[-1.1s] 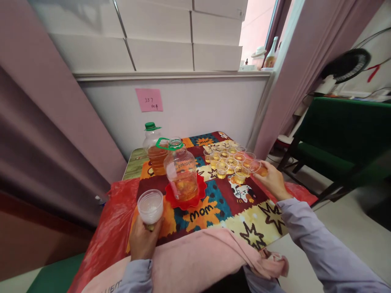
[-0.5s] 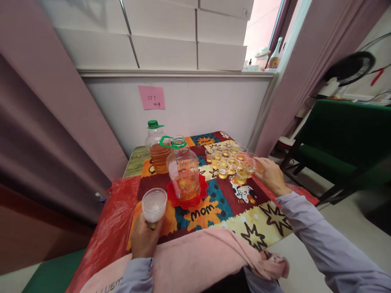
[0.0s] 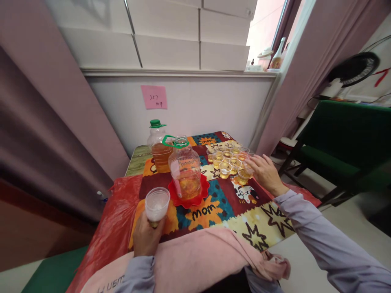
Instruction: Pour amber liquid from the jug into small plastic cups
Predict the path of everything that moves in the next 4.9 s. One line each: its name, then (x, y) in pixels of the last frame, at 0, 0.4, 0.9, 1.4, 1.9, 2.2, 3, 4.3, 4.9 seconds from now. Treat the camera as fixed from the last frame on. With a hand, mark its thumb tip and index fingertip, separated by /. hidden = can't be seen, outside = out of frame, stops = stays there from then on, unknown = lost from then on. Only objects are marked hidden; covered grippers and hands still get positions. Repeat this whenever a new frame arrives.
stack of empty plastic cups: (157, 207) (163, 207) (163, 213) (157, 212) (148, 209) (149, 210) (152, 212) stops
small clear plastic cup: (249, 163) (224, 176) (161, 210) hidden hidden hidden hidden hidden hidden
small clear plastic cup: (244, 174) (244, 174) (244, 174) (244, 174) (242, 176) (242, 176) (215, 143) (195, 132) (196, 132)
right hand: (255, 168)/(245, 161) (217, 184)/(227, 160) (157, 226)/(161, 192) (179, 214)/(190, 179) (237, 177)/(248, 175) (239, 174)/(247, 174) (210, 139)/(213, 132) (187, 135)/(189, 124) (187, 136)/(189, 124)

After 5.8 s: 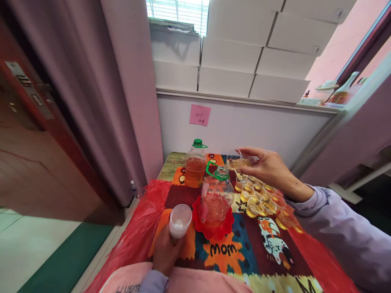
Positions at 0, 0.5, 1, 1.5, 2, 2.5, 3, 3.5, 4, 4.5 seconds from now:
stack of empty plastic cups: (180, 222) (180, 222) (181, 222) (181, 223) (189, 231) (183, 225) (177, 219) stops
small clear plastic cup: (239, 163) (239, 161) (237, 161) (233, 159) (211, 228) hidden hidden hidden hidden hidden
small clear plastic cup: (307, 221) (307, 221) (307, 221) (307, 221) (307, 221) (307, 221) (307, 221) (313, 221) (304, 211) (298, 207)
left hand: (182, 232)/(178, 225) (183, 232)/(178, 225) (183, 232)/(178, 224) (182, 232)/(178, 224) (187, 239)/(184, 225) unknown
right hand: (237, 169)/(235, 152) (235, 168)/(231, 152) (236, 167)/(228, 153) (238, 163)/(225, 151) (204, 242)/(218, 207) (204, 256)/(219, 213) (313, 225)/(330, 224) (302, 218)/(311, 217) (305, 218)/(305, 205) (304, 214)/(297, 200)

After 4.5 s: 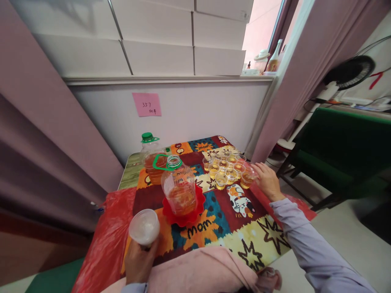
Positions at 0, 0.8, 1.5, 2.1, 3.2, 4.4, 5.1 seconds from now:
stack of empty plastic cups: (145, 230) (155, 236) (142, 233) (145, 231) stops
small clear plastic cup: (251, 171) (175, 227) hidden hidden hidden hidden hidden
small clear plastic cup: (247, 180) (247, 180) (247, 180) (248, 180) (185, 153) stops
right hand: (257, 175)/(251, 166) (177, 238)/(189, 198) (230, 194)/(248, 175) (242, 181)/(249, 177) (181, 163)/(181, 149) (179, 163)/(177, 143) (185, 156)/(175, 139)

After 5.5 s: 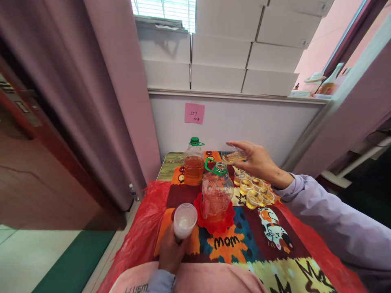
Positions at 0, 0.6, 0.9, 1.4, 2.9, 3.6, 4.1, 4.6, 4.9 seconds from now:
stack of empty plastic cups: (185, 221) (185, 222) (185, 221) (188, 222) (178, 173) (181, 174) stops
small clear plastic cup: (234, 157) (230, 158) (228, 157) (236, 168) hidden hidden hidden hidden hidden
small clear plastic cup: (253, 199) (253, 199) (253, 199) (253, 199) (253, 199) (253, 199) (252, 196) (253, 199) (254, 211)
small clear plastic cup: (266, 198) (266, 198) (266, 198) (266, 198) (266, 198) (266, 198) (265, 195) (271, 200) (281, 201)
left hand: (187, 233)/(181, 226) (186, 233)/(181, 225) (186, 233)/(182, 227) (188, 234)/(183, 222) (182, 185)/(177, 183) (206, 229)/(194, 217) (260, 207)/(247, 195) (266, 205)/(255, 196) (270, 219)/(257, 203)
right hand: (233, 161)/(225, 144) (235, 161)/(220, 146) (234, 160)/(216, 149) (224, 179)/(231, 146) (300, 268)/(295, 254) (273, 205)/(278, 200) (262, 200)/(268, 195) (265, 198)/(268, 195) (275, 206)/(277, 192)

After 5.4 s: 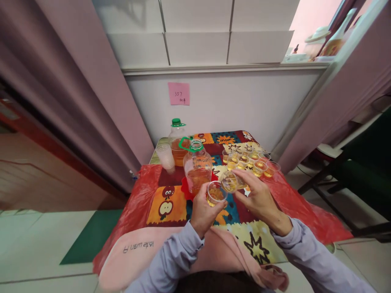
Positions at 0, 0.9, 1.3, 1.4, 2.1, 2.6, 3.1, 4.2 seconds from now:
small clear plastic cup: (216, 195) (206, 199) (202, 201) (200, 201) (200, 194) (211, 180) (213, 140) (211, 136)
small clear plastic cup: (233, 182) (212, 186) (229, 181) (226, 192) (215, 215) stops
left hand: (227, 201)/(217, 186) (218, 206)/(207, 190) (214, 210)/(203, 193) (210, 208)/(200, 193) (212, 202)/(197, 180) (207, 201)/(193, 177) (173, 211)/(167, 203) (174, 211)/(172, 206)
right hand: (237, 188)/(230, 172) (222, 192)/(205, 182) (222, 189)/(227, 173) (220, 197)/(226, 186) (205, 211)/(207, 184) (199, 187)/(205, 169) (204, 147)/(207, 134) (201, 143)/(203, 130)

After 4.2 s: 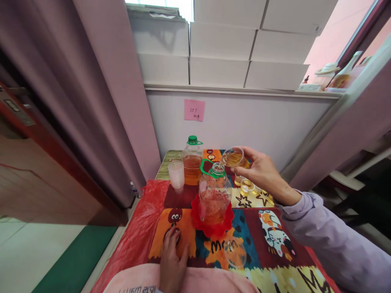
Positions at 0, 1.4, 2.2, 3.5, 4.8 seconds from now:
small clear plastic cup: (236, 160) (233, 158) (231, 158) (248, 245) (208, 252)
small clear plastic cup: (235, 256) (235, 256) (235, 256) (235, 256) (208, 256)
left hand: (184, 242)/(180, 233) (183, 242)/(182, 235) (183, 243)/(182, 235) (227, 276)/(215, 240) (216, 261)/(202, 244)
right hand: (229, 168)/(230, 153) (233, 164)/(227, 147) (235, 162)/(223, 146) (245, 257)/(252, 227) (288, 195)/(296, 191)

